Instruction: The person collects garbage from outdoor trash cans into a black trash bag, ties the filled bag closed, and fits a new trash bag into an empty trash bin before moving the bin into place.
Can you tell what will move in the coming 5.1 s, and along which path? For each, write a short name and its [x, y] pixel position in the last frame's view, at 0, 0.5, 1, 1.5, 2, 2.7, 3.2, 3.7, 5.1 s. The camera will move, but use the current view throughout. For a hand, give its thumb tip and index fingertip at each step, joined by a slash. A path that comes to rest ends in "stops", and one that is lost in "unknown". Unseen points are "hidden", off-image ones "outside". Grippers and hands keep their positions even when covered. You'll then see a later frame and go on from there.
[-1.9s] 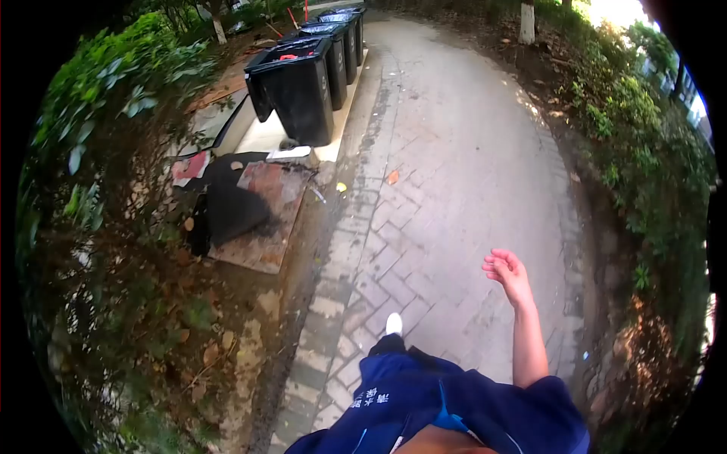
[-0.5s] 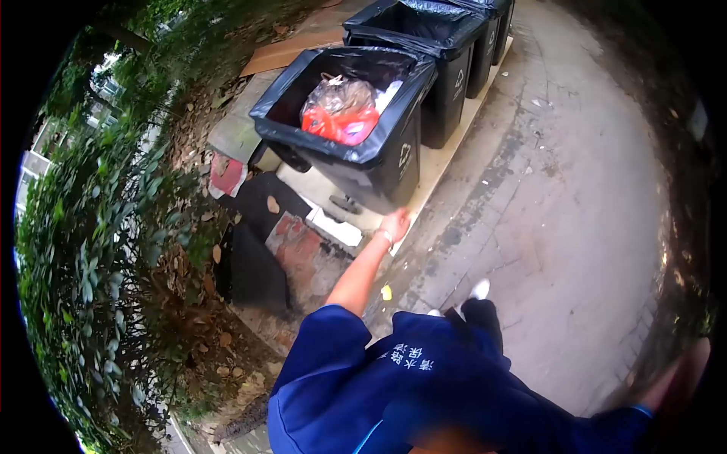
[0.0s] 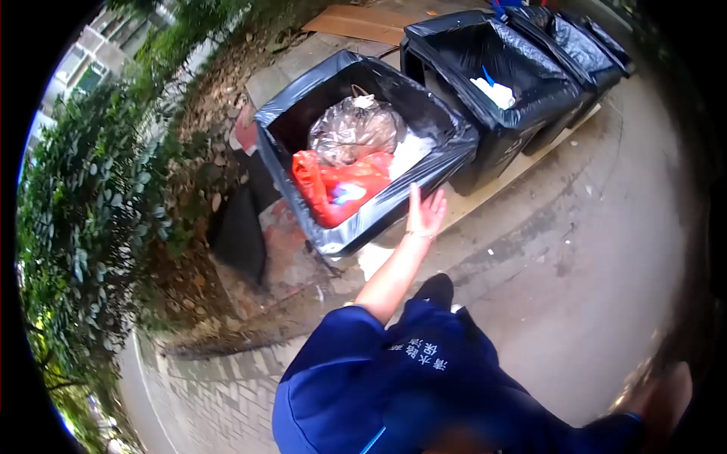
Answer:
white plastic bag with blue drawstring: [494, 93] [494, 93] [475, 103] [482, 43] outside [332, 130] [318, 160] [326, 166] [331, 146]
white and light blue paper bag: hidden hidden [498, 83] [506, 48] [509, 0] [402, 99] [399, 109] [410, 115] [355, 92]
clear plastic bottle with red cap and label: hidden hidden hidden [509, 57] outside hidden hidden [397, 123] [318, 163]
left hand: [415, 186]/[428, 185] [394, 221]/[412, 214] [388, 269]/[388, 278] [460, 60]/[434, 42] [466, 11]/outside [370, 180]/[322, 176] [345, 185]/[325, 194] [418, 163]/[400, 171] [302, 183]/[291, 184]

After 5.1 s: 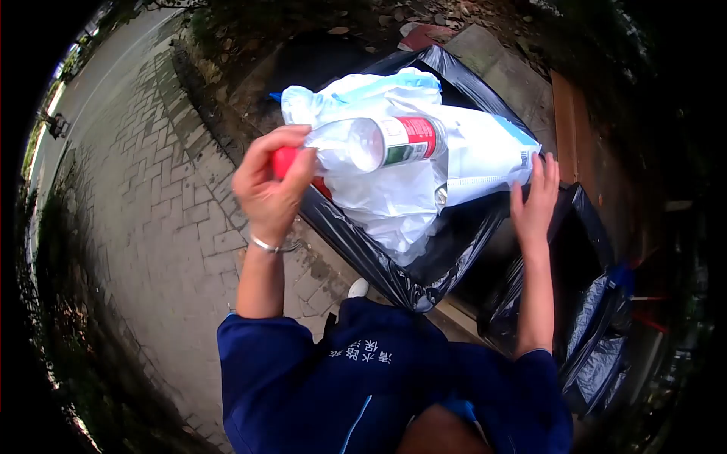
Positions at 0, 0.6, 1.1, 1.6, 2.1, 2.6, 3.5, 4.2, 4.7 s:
white plastic bag with blue drawstring: [369, 170] [389, 187] [380, 167] stops
white and light blue paper bag: [483, 153] [495, 165] stops
clear plastic bottle with red cap and label: [369, 144] [226, 192] [429, 187] [524, 256] [505, 291] [496, 295] [504, 299] [414, 282] [322, 325]
bunch of white-red and black plastic bags: hidden hidden [517, 278] [517, 278] [517, 278] [517, 278] [530, 279] [619, 239] [516, 152]
left hand: [308, 155]/[303, 141] [157, 267]/[162, 261] [397, 248]/[385, 231] [533, 299]/[538, 288] [518, 324]/[526, 310] [516, 320]/[518, 310] [517, 325]/[520, 312] [413, 372]/[401, 362] [350, 409]/[329, 405]
right hand: [516, 187]/[529, 161] [402, 236]/[398, 229] [451, 290]/[449, 272] [535, 356]/[538, 351] [573, 265]/[574, 257] [512, 272]/[526, 258] [545, 283]/[547, 279] [682, 257]/[680, 249] [585, 127]/[577, 111]

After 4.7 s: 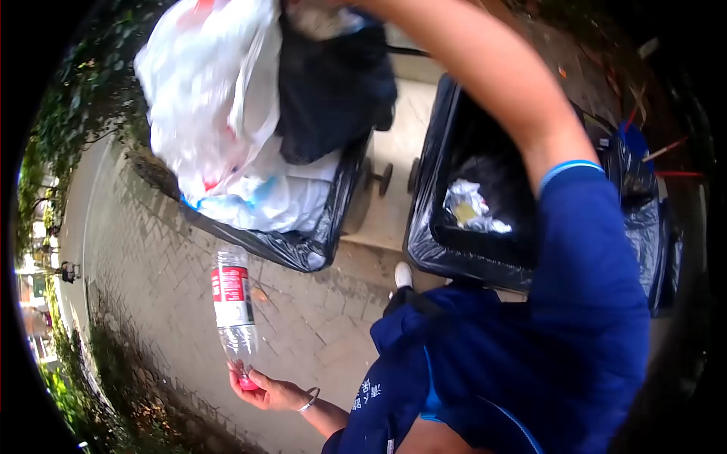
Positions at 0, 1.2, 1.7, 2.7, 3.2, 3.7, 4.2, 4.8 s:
clear plastic bottle with red cap and label: [233, 309] [222, 126] [221, 81] [527, 188] [536, 196] [554, 248] hidden hidden
bunch of white-red and black plastic bags: [261, 91] [250, 133] stops
white plastic bag with yellow print: hidden hidden hidden [578, 257] [580, 258] [641, 264] [691, 269] [647, 167]
left hand: [246, 370]/[231, 369] [238, 164]/[227, 164] [265, 157]/[257, 167] [532, 242]/[520, 234] [536, 244]/[527, 236] [553, 251]/[544, 243] [557, 250]/[550, 229] [373, 390]/[353, 384]
right hand: [245, 28]/[246, 23] [365, 204]/[356, 195] [573, 276]/[573, 268] [589, 253]/[586, 251] [579, 245]/[577, 243] [645, 241]/[642, 245] [702, 268]/[704, 258] unknown

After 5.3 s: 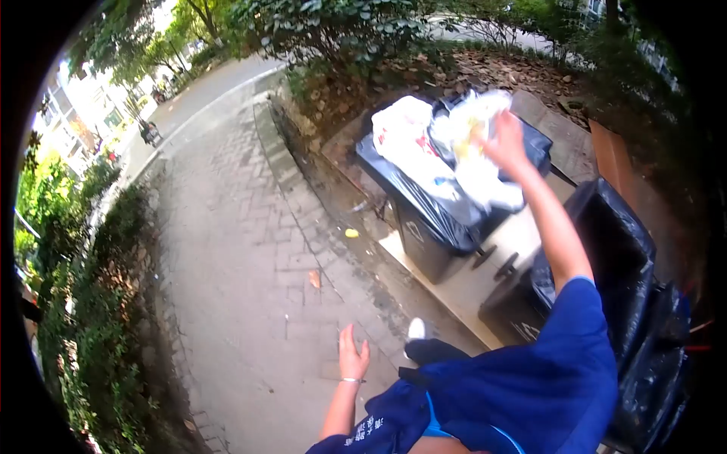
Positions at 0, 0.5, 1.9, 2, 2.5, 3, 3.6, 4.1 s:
black wheeled trash bin with black liner: [449, 187] [449, 187] [445, 213] [437, 226] [399, 320] [400, 411] [403, 426] [400, 427]
white plastic bag with yellow print: [477, 148] [477, 225] outside stops
left hand: [364, 344]/[349, 327] [334, 255]/[328, 242] [348, 228]/[357, 245] [337, 253]/[349, 268] [301, 378]/[317, 382] outside outside outside
right hand: [475, 141]/[492, 119] [460, 228]/[453, 227] [525, 295]/[514, 284] [523, 313]/[512, 300] [495, 411]/[486, 398] outside outside [498, 346]/[515, 338]

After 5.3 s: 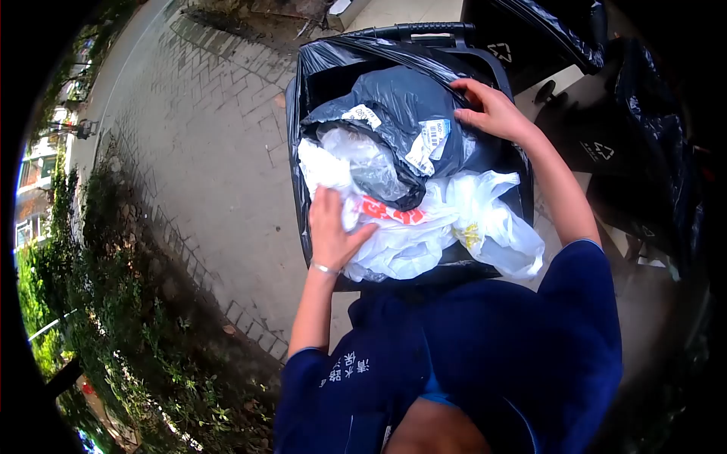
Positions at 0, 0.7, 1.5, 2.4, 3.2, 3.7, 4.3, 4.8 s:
black wheeled trash bin with black liner: [411, 165] [402, 156] [426, 148] [418, 155] [417, 167] [423, 163] [427, 195] [463, 257]
bunch of white-red and black plastic bags: [381, 170] [396, 155] [405, 151] stops
left hand: [367, 229]/[336, 194] [342, 188]/[339, 170] [312, 54]/[313, 62] [317, 239]/[337, 232] [319, 271]/[330, 264] [390, 285]/[373, 261] [351, 272]/[343, 275] [373, 226]/[380, 214]
right hand: [460, 113]/[457, 83] [384, 200]/[381, 161] [376, 193]/[370, 148] [528, 227]/[514, 218] [523, 260]/[524, 259] [529, 193]/[530, 183] [482, 277]/[490, 274] [400, 338]/[406, 323]

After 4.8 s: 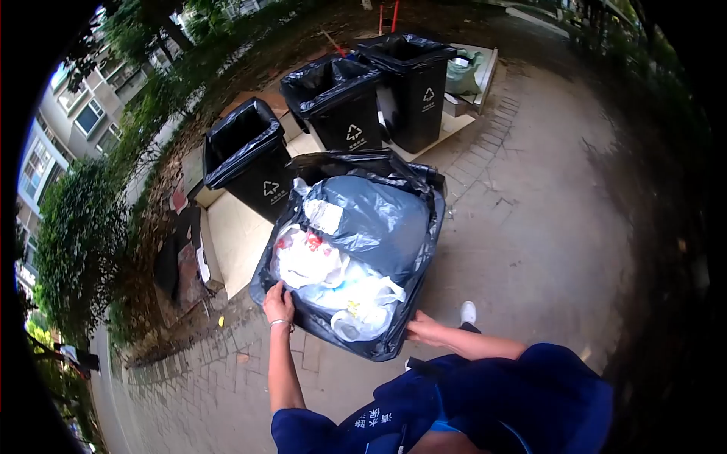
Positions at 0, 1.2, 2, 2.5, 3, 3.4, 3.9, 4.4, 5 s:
black wheeled trash bin with black liner: [352, 252] [368, 211] [419, 197] [463, 157] [492, 130] [512, 116] [532, 97] [534, 74] [529, 63]
left hand: [285, 292]/[282, 284] [366, 175]/[370, 181] [429, 211]/[425, 219] unknown
right hand: [399, 320]/[398, 315] [557, 270]/[555, 272] [555, 229]/[556, 233] unknown

